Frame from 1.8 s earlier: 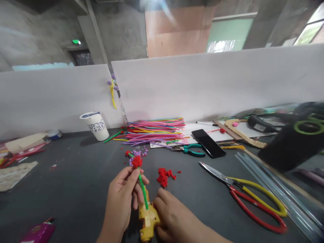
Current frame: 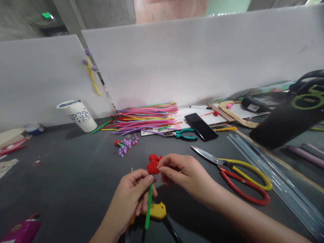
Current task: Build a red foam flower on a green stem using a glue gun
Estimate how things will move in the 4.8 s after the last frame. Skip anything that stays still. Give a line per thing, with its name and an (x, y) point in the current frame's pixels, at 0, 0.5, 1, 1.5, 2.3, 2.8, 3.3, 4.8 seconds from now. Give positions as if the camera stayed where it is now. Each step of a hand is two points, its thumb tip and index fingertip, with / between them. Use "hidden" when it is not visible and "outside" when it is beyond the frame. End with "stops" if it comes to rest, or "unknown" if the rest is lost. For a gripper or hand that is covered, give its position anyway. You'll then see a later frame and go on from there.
red flower on green stem: (152, 181) (152, 183) (152, 182) (152, 183) (152, 182) (152, 181) (153, 180) (144, 177)
left hand: (157, 175)/(155, 187) (159, 176)/(156, 186) (158, 175)/(154, 186) (158, 176)/(156, 188) (157, 176)/(155, 187) (154, 177)/(156, 181) (152, 179)/(157, 187) (142, 176)/(149, 178)
right hand: (160, 169)/(159, 175) (159, 171)/(159, 177) (159, 171)/(156, 170) (159, 171)/(156, 173) (160, 171)/(157, 172) (161, 176)/(156, 175) (164, 180)/(161, 186) (167, 183)/(164, 188)

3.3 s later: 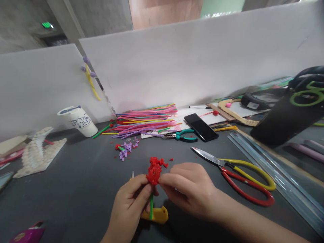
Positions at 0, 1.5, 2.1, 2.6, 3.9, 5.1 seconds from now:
red flower on green stem: (153, 184) (144, 181) (126, 173) (123, 171) (130, 173) (125, 170)
yellow hot glue gun: (154, 215) (154, 215) (139, 213) (172, 199) (174, 197) (138, 206)
left hand: (153, 183)/(157, 191) (142, 180)/(149, 182) (126, 167)/(132, 172) (124, 165)/(128, 175) (132, 168)/(134, 182) (124, 164)/(129, 168)
right hand: (164, 184)/(161, 190) (167, 187)/(164, 192) (150, 212)/(144, 207) (156, 208)/(162, 211) (163, 199)/(177, 212) (147, 212)/(142, 206)

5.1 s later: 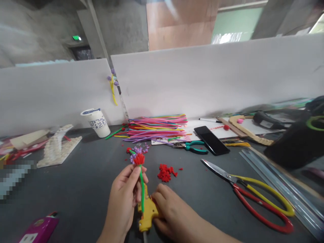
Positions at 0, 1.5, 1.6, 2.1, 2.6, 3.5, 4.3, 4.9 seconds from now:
red flower on green stem: (141, 171) (166, 189) (166, 189) (166, 189) (165, 189) (166, 187) (169, 186) (169, 186)
yellow hot glue gun: (147, 211) (166, 213) stops
left hand: (141, 166)/(144, 170) (168, 183)/(168, 198) (169, 183)/(170, 196) (170, 183)/(170, 200) (167, 182)/(168, 200) (166, 184)/(169, 193) (167, 188)/(172, 198) (171, 188)/(173, 197)
right hand: (156, 218)/(151, 211) (174, 177)/(174, 183) (174, 178)/(173, 183) (171, 180)/(172, 183) (173, 180)/(171, 180) (174, 186)/(171, 183) (178, 187)/(175, 189) (178, 190)/(175, 193)

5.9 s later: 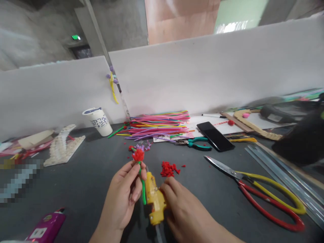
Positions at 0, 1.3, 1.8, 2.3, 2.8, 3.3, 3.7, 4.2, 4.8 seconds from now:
red flower on green stem: (140, 167) (149, 172) (149, 173) (149, 172) (148, 172) (136, 168) (143, 169) (148, 170) (152, 173)
yellow hot glue gun: (155, 200) (190, 201) (188, 200) (187, 201) (186, 201) (175, 189) (147, 208) (159, 208) (159, 208)
left hand: (143, 163)/(146, 169) (152, 169)/(151, 183) (152, 169)/(151, 184) (151, 169)/(151, 184) (152, 169)/(152, 184) (138, 164)/(142, 171) (145, 165)/(149, 171) (151, 166)/(155, 173) (155, 168)/(157, 173)
right hand: (171, 212)/(158, 201) (177, 197)/(193, 213) (176, 198)/(194, 213) (175, 198)/(192, 216) (175, 197)/(190, 215) (170, 194)/(179, 202) (151, 213)/(148, 203) (164, 177)/(163, 182) (166, 168)/(161, 167)

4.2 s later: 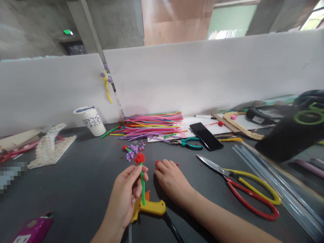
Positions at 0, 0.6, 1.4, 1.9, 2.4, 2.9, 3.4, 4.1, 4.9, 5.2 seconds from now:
red flower on green stem: (141, 169) (145, 172) (148, 173) (148, 173) (146, 172) (154, 180) (155, 182) (156, 181) stops
small red foam petal: (157, 163) (158, 166) (160, 165) (159, 168) (159, 165) (160, 170) (160, 169) hidden hidden hidden
left hand: (145, 165)/(148, 172) (148, 167)/(151, 172) (152, 170)/(155, 175) (150, 168)/(153, 172) (149, 168)/(152, 173) (157, 174)/(158, 180) (159, 176)/(161, 184) (159, 175)/(160, 183) (158, 177)/(164, 177) (157, 177)/(163, 175)
right hand: (157, 176)/(156, 181) (159, 166)/(155, 166) (156, 171)/(158, 165) (158, 169)/(157, 167) (159, 168)/(159, 165) (162, 169)/(161, 173) (162, 169)/(161, 175) (167, 169)/(165, 170) (165, 173)/(162, 176) (164, 174)/(161, 175)

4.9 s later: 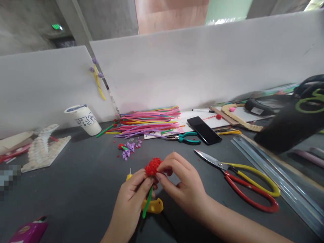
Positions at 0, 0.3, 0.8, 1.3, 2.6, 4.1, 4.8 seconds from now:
red flower on green stem: (151, 178) (151, 178) (152, 177) (148, 179) (165, 148) (125, 169) (131, 181)
yellow hot glue gun: (149, 206) (149, 206) (149, 206) (149, 206) (149, 206) (132, 206) (151, 209)
left hand: (153, 176)/(159, 175) (152, 176)/(158, 173) (152, 177)/(160, 175) (144, 182)/(154, 179) (136, 165)/(131, 154) (129, 166)/(130, 168) (133, 172)/(135, 181)
right hand: (160, 171)/(157, 175) (159, 172)/(156, 173) (160, 174)/(156, 174) (173, 171)/(165, 178) (159, 157)/(159, 163) (145, 208)/(136, 200) (151, 180)/(146, 182)

